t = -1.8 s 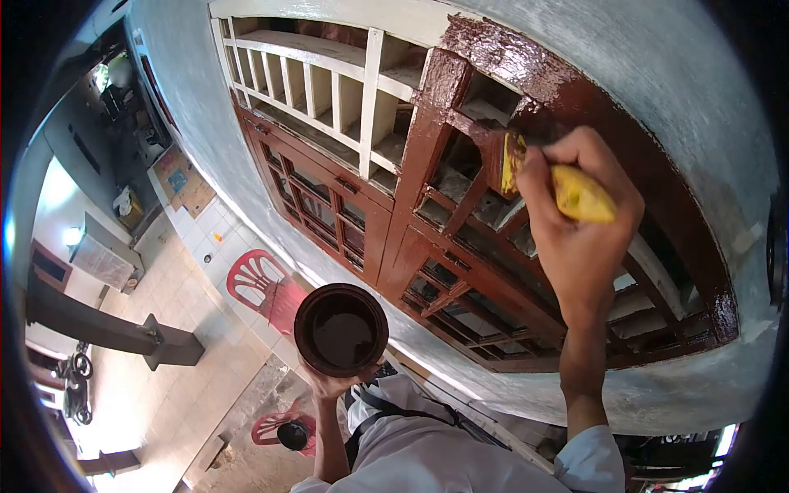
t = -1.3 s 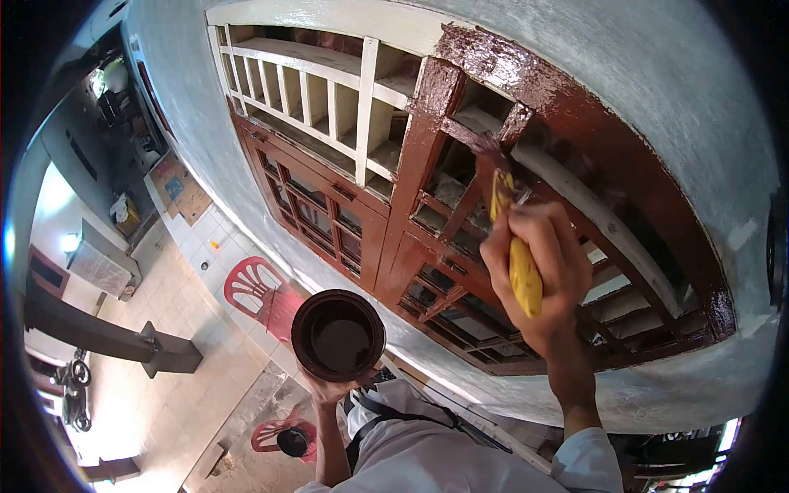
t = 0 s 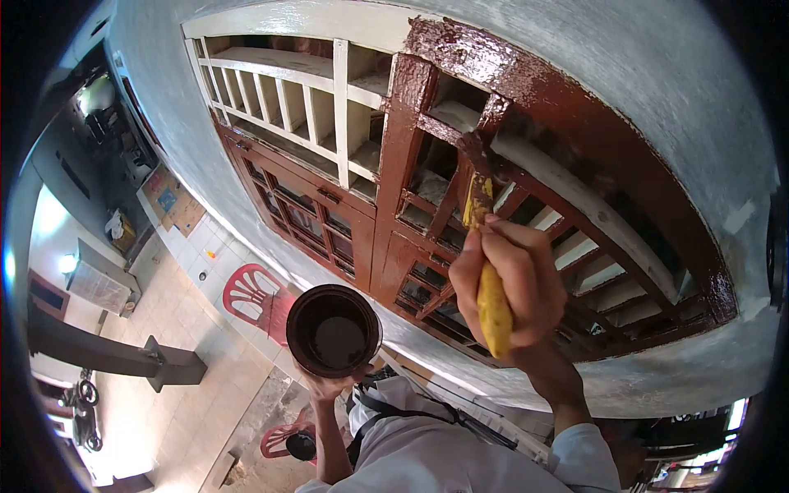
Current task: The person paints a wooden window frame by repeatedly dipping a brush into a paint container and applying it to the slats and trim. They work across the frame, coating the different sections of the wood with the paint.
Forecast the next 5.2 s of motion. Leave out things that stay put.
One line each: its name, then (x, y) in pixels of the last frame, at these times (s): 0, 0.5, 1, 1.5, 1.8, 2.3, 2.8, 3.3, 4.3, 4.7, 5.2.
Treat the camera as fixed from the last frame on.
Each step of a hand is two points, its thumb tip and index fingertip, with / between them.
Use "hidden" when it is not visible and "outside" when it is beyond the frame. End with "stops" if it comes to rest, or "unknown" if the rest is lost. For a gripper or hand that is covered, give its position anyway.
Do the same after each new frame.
yellow-handled paintbrush: (480, 212) (475, 213) (467, 211) (459, 235) (432, 274) (424, 273) (408, 239) (425, 257) (428, 264) (423, 266) (407, 257)
left hand: (367, 365)/(327, 336) (369, 366)/(322, 326) (367, 367)/(317, 324) (366, 371)/(314, 324) (363, 368)/(311, 326) (357, 372)/(309, 331) (358, 370)/(328, 344) (360, 373)/(310, 330) (355, 371)/(304, 330) (358, 370)/(307, 328) (360, 371)/(311, 328)
right hand: (477, 237)/(482, 235) (467, 237)/(470, 235) (467, 222)/(472, 228) (455, 259)/(459, 261) (430, 284)/(435, 280) (435, 276)/(440, 276) (412, 237)/(417, 247) (432, 250)/(437, 261) (425, 269)/(431, 272) (412, 277)/(419, 274) (394, 258)/(401, 260)

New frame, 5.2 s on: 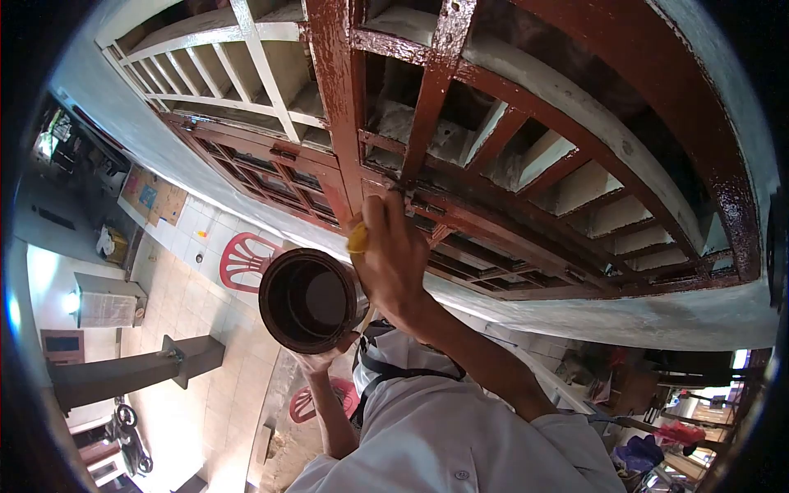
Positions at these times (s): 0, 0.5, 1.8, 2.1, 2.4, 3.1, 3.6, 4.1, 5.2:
yellow-handled paintbrush: (376, 216) (440, 235) (531, 268) (545, 325) (549, 344) (526, 345) (539, 335) (533, 323) (518, 331)
round can of brown paint: (311, 301) (307, 304) (328, 292) (399, 308) (471, 329) (490, 334) (475, 324) (470, 321) (456, 313)
left hand: (356, 341)/(294, 307) (355, 340)/(292, 307) (367, 335)/(300, 295) (413, 353)/(361, 285) (468, 366)/(440, 287) (484, 367)/(470, 293) (474, 367)/(442, 286) (470, 359)/(433, 277) (462, 358)/(413, 275)
right hand: (361, 219)/(367, 222) (419, 244)/(424, 247) (547, 258)/(553, 266) (594, 306)/(587, 311) (579, 330)/(578, 333) (531, 334)/(537, 338) (565, 317)/(567, 323) (553, 305)/(558, 312) (555, 311)/(554, 312)

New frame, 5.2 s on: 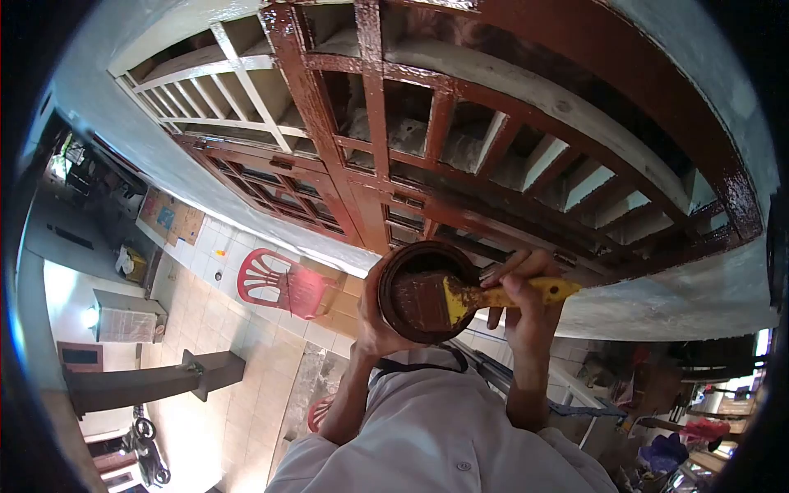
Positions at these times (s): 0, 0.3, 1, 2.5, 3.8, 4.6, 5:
yellow-handled paintbrush: (476, 298) (471, 281) (468, 277) (263, 81) (243, 85) (246, 62) (213, 51)
round can of brown paint: (429, 292) (412, 287) (407, 275) (350, 303) (340, 284) (344, 283) (338, 278)
left hand: (439, 338)/(386, 257) (425, 335)/(368, 259) (420, 321)/(367, 246) (388, 326)/(318, 271) (375, 325)/(318, 275) (375, 322)/(318, 272) (370, 318)/(314, 268)
right hand: (512, 276)/(514, 279) (510, 258)/(511, 251) (514, 258)/(515, 261) (240, 169)/(227, 147) (230, 174)/(213, 161) (241, 150)/(219, 136) (208, 123)/(183, 112)

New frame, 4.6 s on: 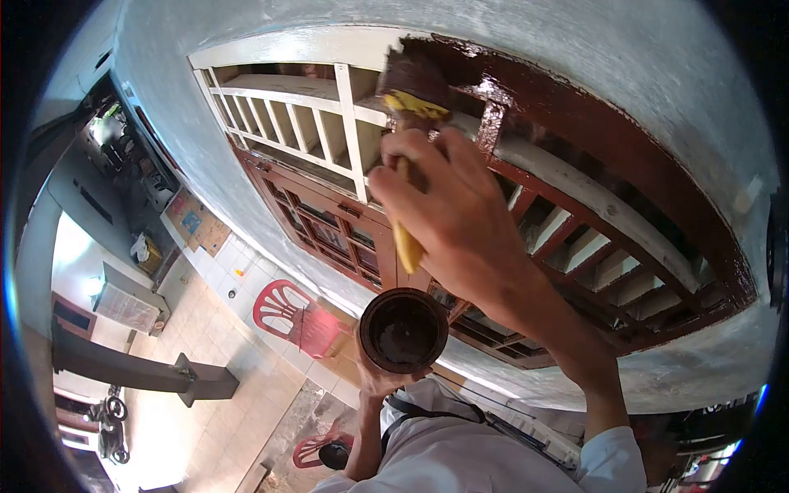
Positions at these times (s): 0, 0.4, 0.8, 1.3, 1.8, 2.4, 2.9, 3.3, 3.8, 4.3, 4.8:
yellow-handled paintbrush: (411, 131) (396, 112) (379, 118) (384, 139) (424, 49) (368, 35) (413, 29) (373, 12) (297, 3) outside (418, 164)
left hand: (426, 370)/(380, 318) (423, 366)/(377, 314) (421, 362)/(375, 311) (422, 361)/(371, 309) (421, 361)/(371, 305) (420, 365)/(366, 309) (428, 368)/(372, 308) (427, 369)/(373, 311) (422, 367)/(371, 315) stops
right hand: (383, 204)/(378, 188) (369, 172)/(364, 158) (356, 161)/(352, 154) (358, 166)/(354, 161) (433, 67)/(423, 67) (341, 20)/(359, 31) (376, 23)/(396, 43) outside/(357, 13) outside (260, 7)/(348, 19) (408, 202)/(412, 203)

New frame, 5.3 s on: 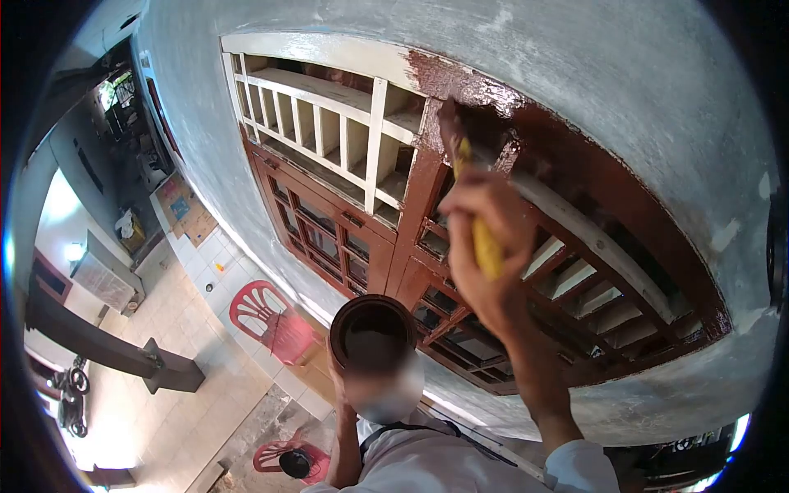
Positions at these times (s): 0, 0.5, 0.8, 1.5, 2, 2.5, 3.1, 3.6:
yellow-handled paintbrush: (466, 170) (482, 109) (509, 158) (544, 167) (562, 213) (533, 236) (528, 338) (539, 365)
round can of brown paint: (372, 336) (367, 334) (366, 336) (374, 328) (386, 325) (390, 322) (433, 339) (482, 364)
left hand: (397, 375)/(358, 328) (393, 373)/(346, 325) (387, 374)/(339, 327) (394, 369)/(355, 315) (404, 366)/(362, 313) (409, 363)/(366, 309) (434, 379)/(406, 310) (472, 399)/(468, 326)
right hand: (449, 203)/(450, 205) (478, 110)/(467, 116) (521, 166)/(516, 169) (564, 193)/(568, 193) (581, 251)/(587, 245) (537, 268)/(538, 266) (562, 341)/(566, 341) (557, 369)/(561, 367)

